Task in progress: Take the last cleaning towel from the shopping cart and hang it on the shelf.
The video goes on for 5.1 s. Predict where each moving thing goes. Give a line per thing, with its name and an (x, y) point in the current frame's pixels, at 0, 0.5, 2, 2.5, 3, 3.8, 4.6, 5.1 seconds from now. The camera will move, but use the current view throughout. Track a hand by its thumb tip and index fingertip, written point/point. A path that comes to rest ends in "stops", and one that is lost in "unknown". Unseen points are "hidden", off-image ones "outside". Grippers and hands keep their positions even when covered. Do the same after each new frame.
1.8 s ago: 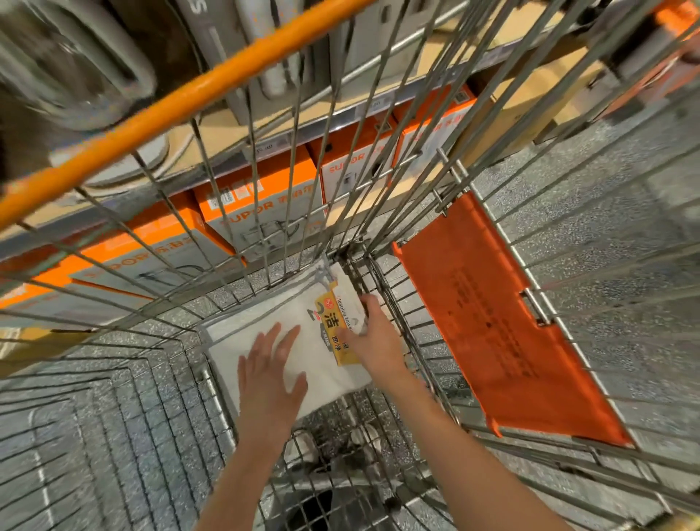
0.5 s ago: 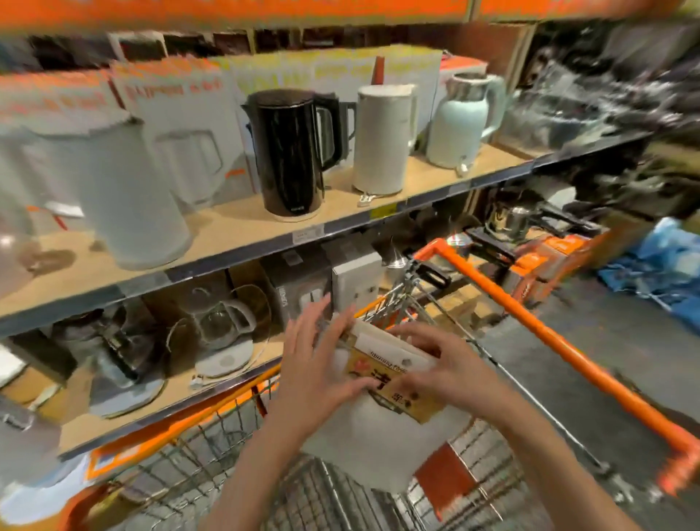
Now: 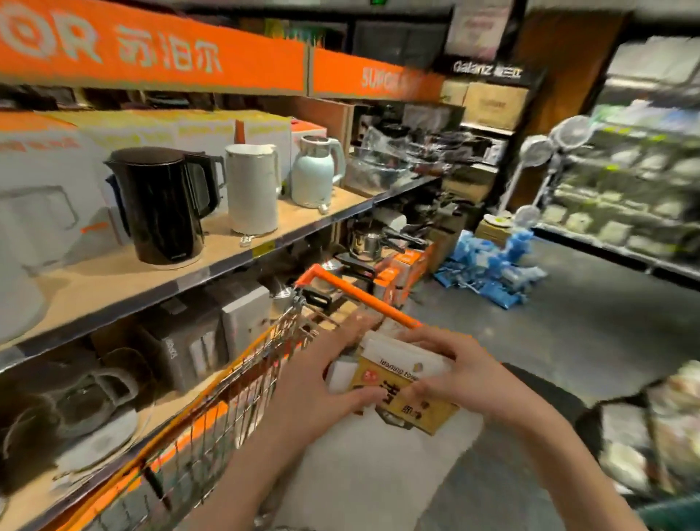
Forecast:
white cleaning towel pack with yellow label: (377, 449) outside hidden hidden hidden hidden hidden hidden
left hand: (387, 397)/(377, 315) outside unknown
right hand: (399, 393)/(392, 342) outside unknown

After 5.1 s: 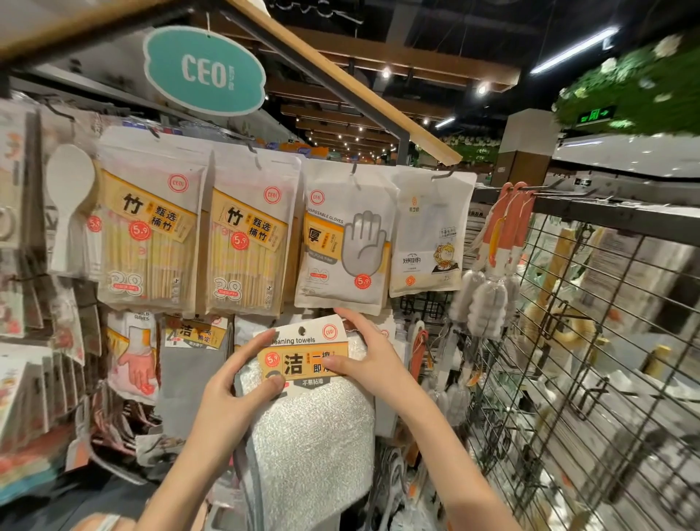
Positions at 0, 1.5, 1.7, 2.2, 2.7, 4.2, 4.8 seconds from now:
white cleaning towel pack with yellow label: (312, 422) (309, 436) (329, 431) (356, 414) (366, 391) (373, 354) hidden
white cleaning towel pack with yellow label: hidden hidden (259, 435) (266, 425) (279, 420) (299, 447) (306, 445)
left hand: (285, 380)/(281, 334) (282, 381)/(270, 360) (281, 396)/(268, 366) (255, 391)/(246, 363) (257, 386)/(247, 361) (277, 407)/(258, 353) (279, 396)/(265, 380)
right hand: (320, 361)/(332, 310) (342, 358)/(359, 333) (360, 361)/(378, 337) (383, 360)/(397, 343) (383, 346)/(389, 333) (316, 374)/(337, 344) (321, 366)/(350, 342)

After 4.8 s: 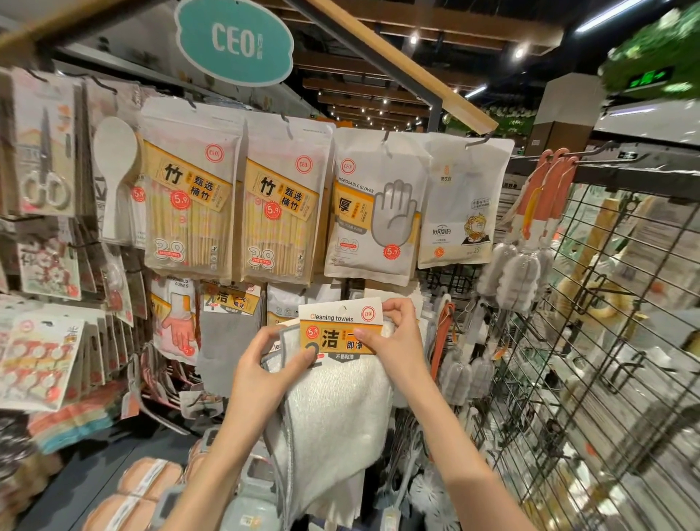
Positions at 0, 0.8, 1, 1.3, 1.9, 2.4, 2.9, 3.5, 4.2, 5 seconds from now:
white cleaning towel pack with yellow label: (339, 400) (389, 371) (389, 368) (394, 358) (398, 354) (407, 382) hidden hidden hidden hidden
white cleaning towel pack with yellow label: hidden (305, 379) (309, 376) (321, 377) (325, 379) (336, 393) (341, 408) (376, 387) (390, 360) (395, 356)
white cleaning towel pack with yellow label: hidden hidden hidden hidden hidden hidden hidden (294, 389) (308, 369) (325, 376)
left hand: (315, 354)/(302, 338) (287, 351)/(270, 328) (289, 351)/(272, 326) (298, 348)/(284, 319) (306, 340)/(280, 295) (320, 349)/(298, 310) (314, 354)/(297, 337) (286, 348)/(266, 318) (287, 335)/(283, 321) (302, 344)/(298, 317)
right hand: (352, 330)/(380, 308) (412, 331)/(427, 319) (410, 330)/(425, 319) (406, 316)/(421, 309) (407, 318)/(422, 307) (362, 307)/(366, 294) (364, 325)/(375, 305) (408, 332)/(421, 316) (411, 323)/(420, 313) (406, 321)/(421, 313)

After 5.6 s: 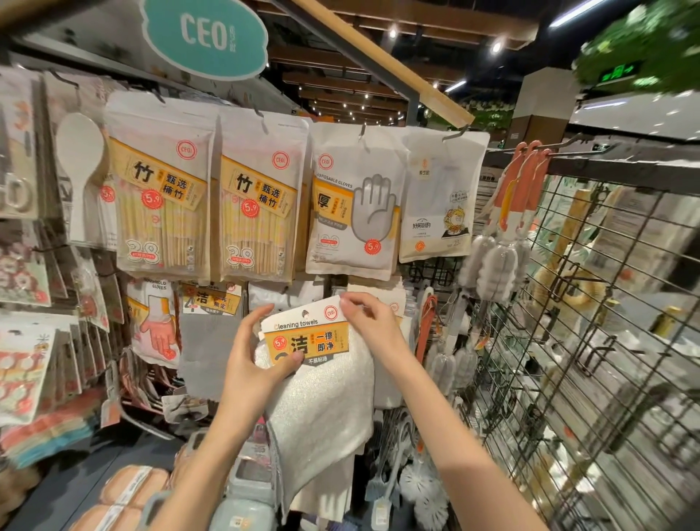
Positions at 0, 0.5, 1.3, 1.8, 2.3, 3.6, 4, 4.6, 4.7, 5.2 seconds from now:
white cleaning towel pack with yellow label: (317, 392) (318, 397) (351, 384) (378, 372) (381, 358) (387, 367) hidden hidden hidden hidden
white cleaning towel pack with yellow label: hidden hidden (278, 399) (288, 390) (304, 392) (318, 405) (344, 395) (375, 356) stops
left hand: (304, 356)/(280, 307) (305, 356)/(278, 315) (285, 345)/(272, 308) (275, 342)/(262, 311) (284, 341)/(285, 328) (307, 358)/(310, 333) (309, 355)/(308, 327) (314, 349)/(324, 325) (315, 347)/(326, 325) (348, 349)/(360, 317)
right hand: (340, 301)/(338, 295) (334, 329)/(351, 312) (377, 321)/(390, 307) (403, 323)/(411, 312) (399, 318)/(405, 307) (341, 332)/(343, 312) (367, 341)/(365, 321) (400, 310)/(397, 297) (400, 310)/(396, 297) (394, 313)/(392, 301)

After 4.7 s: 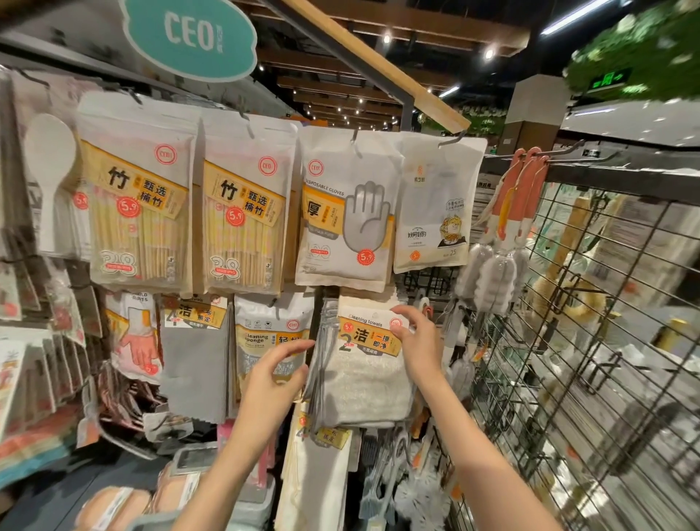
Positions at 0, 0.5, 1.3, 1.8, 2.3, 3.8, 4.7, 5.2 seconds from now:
white cleaning towel pack with yellow label: (366, 370) (367, 374) (364, 370) (363, 361) (362, 352) (363, 344) (366, 328) (366, 328)
left hand: (304, 367)/(316, 343) (339, 367)/(352, 333) (354, 378)/(359, 315) (351, 364)/(359, 307) (349, 359)/(355, 308) (354, 330)/(352, 304) (317, 459)/(310, 406) (323, 465)/(314, 408)
right hand: (394, 323)/(390, 310) (389, 326)/(386, 313) (374, 352)/(387, 311) (373, 345)/(385, 304) (372, 334)/(382, 302) (373, 318)/(384, 286) (341, 447)/(341, 406) (341, 451)/(341, 405)

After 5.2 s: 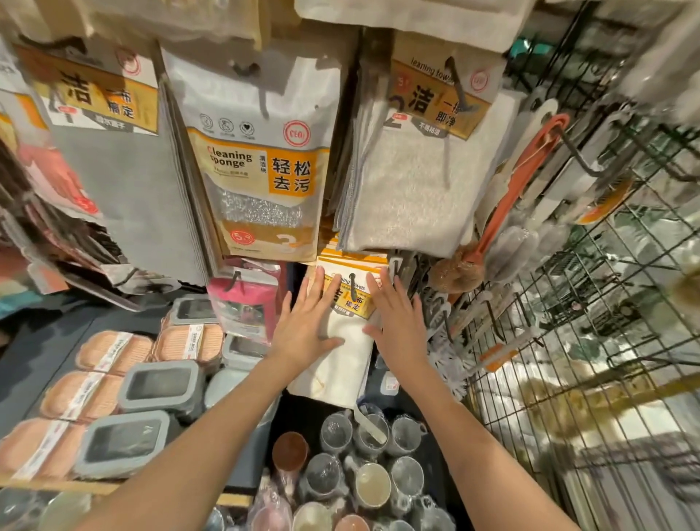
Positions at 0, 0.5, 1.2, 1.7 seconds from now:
bunch of cream cloth packs with yellow labels: (339, 334) (338, 326) (337, 302) (340, 302)
left hand: (344, 339)/(335, 273) (344, 325)/(334, 260) (351, 301)/(336, 243) (342, 302)/(325, 271)
right hand: (368, 325)/(372, 271) (358, 320)/(369, 259) (356, 303)/(367, 249) (357, 299)/(365, 252)

